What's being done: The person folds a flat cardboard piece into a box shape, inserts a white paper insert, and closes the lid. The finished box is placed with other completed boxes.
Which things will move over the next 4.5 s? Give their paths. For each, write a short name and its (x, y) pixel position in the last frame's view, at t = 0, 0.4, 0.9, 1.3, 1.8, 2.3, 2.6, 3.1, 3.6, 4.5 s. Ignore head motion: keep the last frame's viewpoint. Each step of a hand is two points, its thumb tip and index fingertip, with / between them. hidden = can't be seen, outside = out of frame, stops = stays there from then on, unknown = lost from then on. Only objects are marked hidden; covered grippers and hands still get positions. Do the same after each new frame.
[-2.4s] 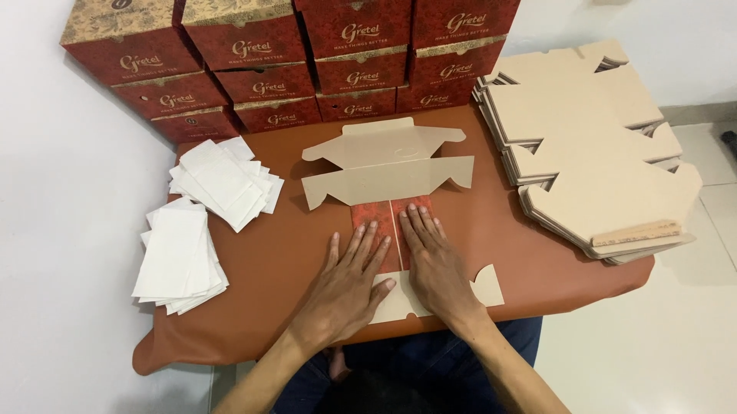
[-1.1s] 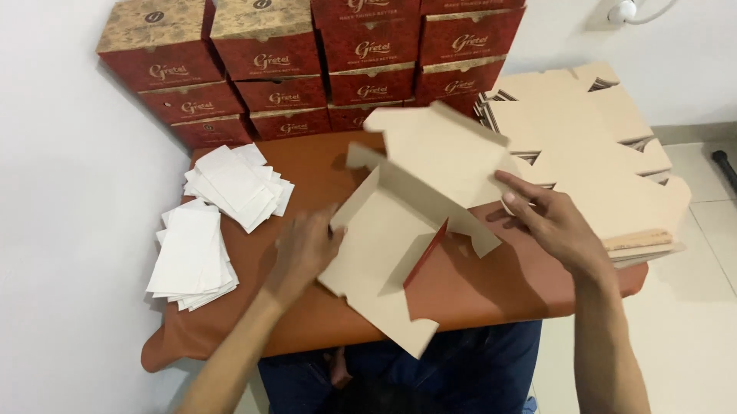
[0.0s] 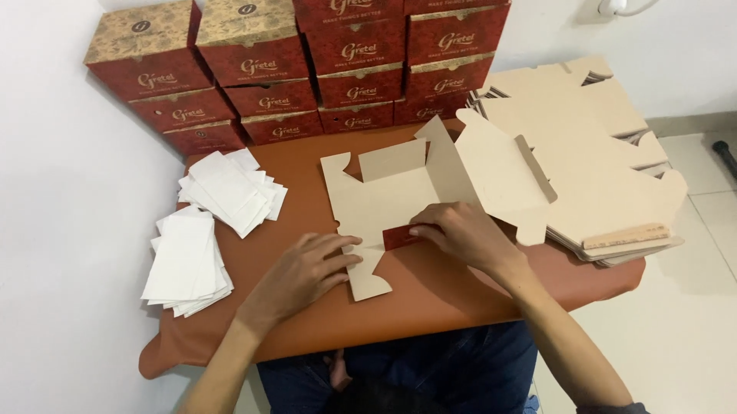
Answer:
red and gold cardboard box: (409, 205) (401, 197) (405, 195) (398, 193) stops
left hand: (345, 277)/(359, 262) (369, 248)/(369, 242) (368, 226)/(375, 216) (363, 226)/(363, 220) (373, 227)/(377, 219) (380, 228)/(377, 218) (385, 228)/(383, 222) (387, 238)/(389, 220) stops
right hand: (414, 230)/(411, 229) (403, 226)/(394, 224) (403, 225)/(389, 224) (404, 221)/(388, 220) (400, 225)/(383, 222) (412, 225)/(384, 200) (498, 247)/(446, 224) (448, 223)/(452, 213) (432, 217)/(429, 209) (424, 228)/(430, 220)

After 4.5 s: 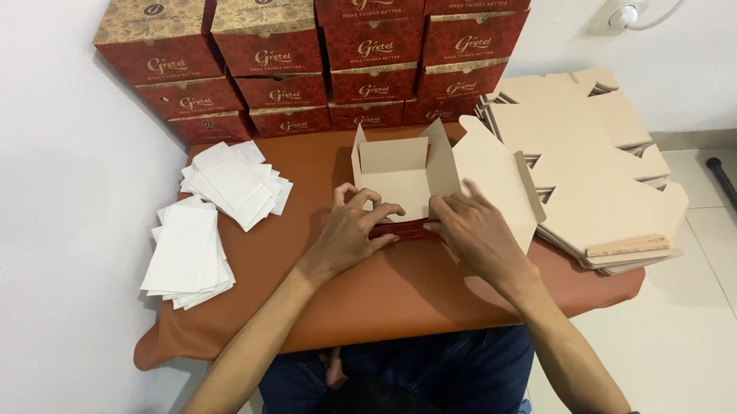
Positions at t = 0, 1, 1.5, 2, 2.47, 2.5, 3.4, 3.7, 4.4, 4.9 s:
red and gold cardboard box: (409, 190) (411, 189) (411, 188) (409, 189) (407, 187) (407, 188) (406, 187) (403, 188) (390, 221) (384, 202)
left hand: (392, 237)/(398, 214) (393, 236)/(400, 213) (395, 236)/(399, 214) (394, 236)/(399, 214) (393, 235)/(398, 214) (393, 235)/(398, 214) (396, 237)/(400, 213) (397, 243)/(401, 215) (333, 220)/(362, 222) (378, 240)/(374, 243)
right hand: (432, 228)/(438, 221) (448, 229)/(449, 216) (434, 221)/(434, 213) (419, 236)/(423, 227) (419, 232)/(416, 228) (420, 231)/(416, 228) (409, 232)/(407, 223) (414, 236)/(407, 237) (441, 222)/(428, 218) (407, 166)/(398, 168)

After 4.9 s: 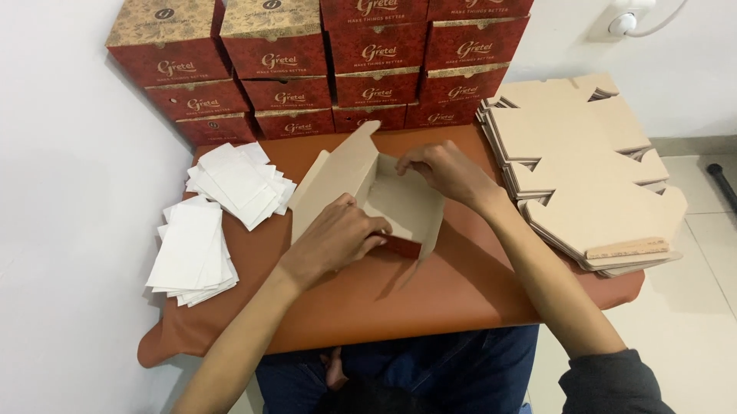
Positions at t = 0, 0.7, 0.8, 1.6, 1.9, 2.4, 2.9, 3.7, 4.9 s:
red and gold cardboard box: (386, 202) (394, 186) (394, 185) (393, 184) (394, 184) (392, 186) (393, 185) (386, 184) (387, 183)
left hand: (379, 240)/(375, 243) (393, 224)/(412, 190) (393, 224)/(413, 183) (394, 226)/(416, 162) (393, 229)/(419, 161) (395, 228)/(417, 160) (393, 230)/(417, 162) (377, 216)/(383, 200) (388, 223)/(388, 220)
right hand: (409, 167)/(399, 169) (428, 222)/(438, 215) (424, 212)/(436, 209) (421, 211)/(436, 211) (427, 208)/(442, 213) (416, 216)/(420, 197) (411, 226)/(416, 211) stops

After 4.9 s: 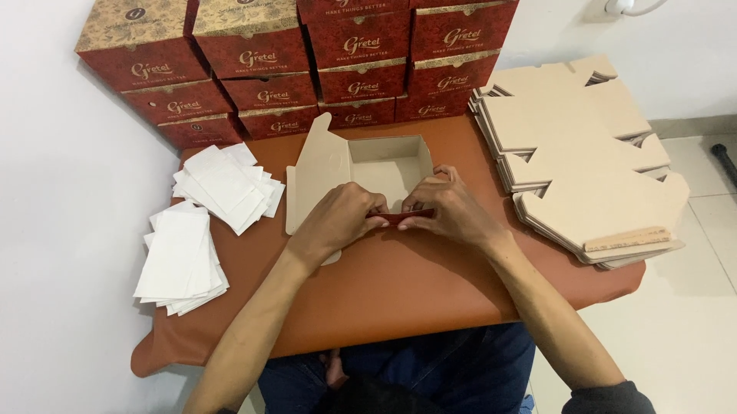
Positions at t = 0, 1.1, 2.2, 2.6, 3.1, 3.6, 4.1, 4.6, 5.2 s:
red and gold cardboard box: (378, 182) (388, 198) (378, 198) (375, 202) (375, 202) (375, 202) (375, 202) (369, 198) (388, 197)
white paper insert: (220, 179) (220, 179) (220, 179) (220, 179) (215, 178) (189, 161) (369, 182) (366, 196) (375, 218)
left hand: (380, 224)/(379, 220) (387, 238)/(394, 237) (317, 209)/(346, 193) (206, 168)/(208, 152) (214, 164)/(203, 147) (197, 142)/(191, 126) (350, 175)/(344, 152) (343, 189)/(336, 171) (318, 152)/(315, 166)
right hand: (403, 226)/(406, 212) (417, 162)/(415, 148) (417, 201)/(434, 197) (295, 180)/(298, 173) (247, 191)/(262, 175) (242, 161)/(242, 141) (409, 159)/(403, 137) (407, 173)/(401, 156) (432, 141)/(439, 142)

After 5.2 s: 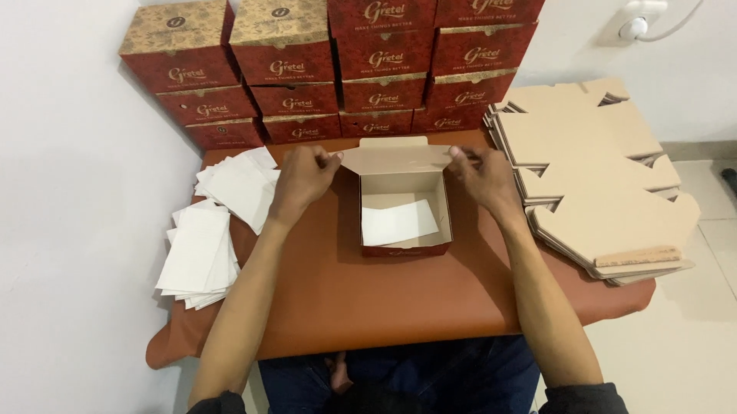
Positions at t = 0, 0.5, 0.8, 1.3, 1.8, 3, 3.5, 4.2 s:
red and gold cardboard box: (403, 205) (401, 200) (398, 186) (402, 174) (400, 181) stops
left hand: (336, 158)/(332, 172) (331, 166)/(325, 143) (336, 169)/(332, 153) (353, 163)/(350, 158) (357, 170)/(361, 165) (368, 210)/(356, 135) (367, 190)/(380, 166) (364, 199)/(380, 174)
right hand: (447, 152)/(453, 153) (464, 155)/(473, 121) (458, 159)/(466, 133) (458, 159)/(458, 127) (454, 182)/(452, 123) (437, 209)/(431, 140) (427, 198)/(420, 157) (425, 206)/(420, 159)

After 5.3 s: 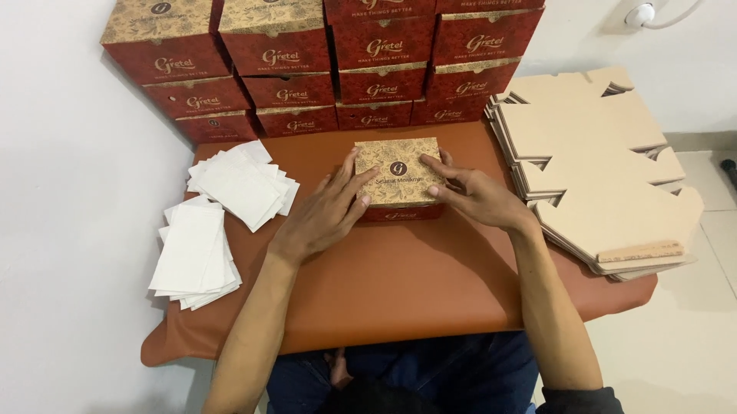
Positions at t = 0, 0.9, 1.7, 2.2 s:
red and gold cardboard box: (398, 181) (399, 181) (400, 179) (356, 145)
left hand: (368, 198)/(383, 170) (367, 202)/(387, 178) (384, 230)/(389, 172) (336, 193)/(340, 141)
right hand: (428, 189)/(419, 154) (420, 196)/(402, 171) (411, 206)/(404, 172) (387, 183)/(382, 133)

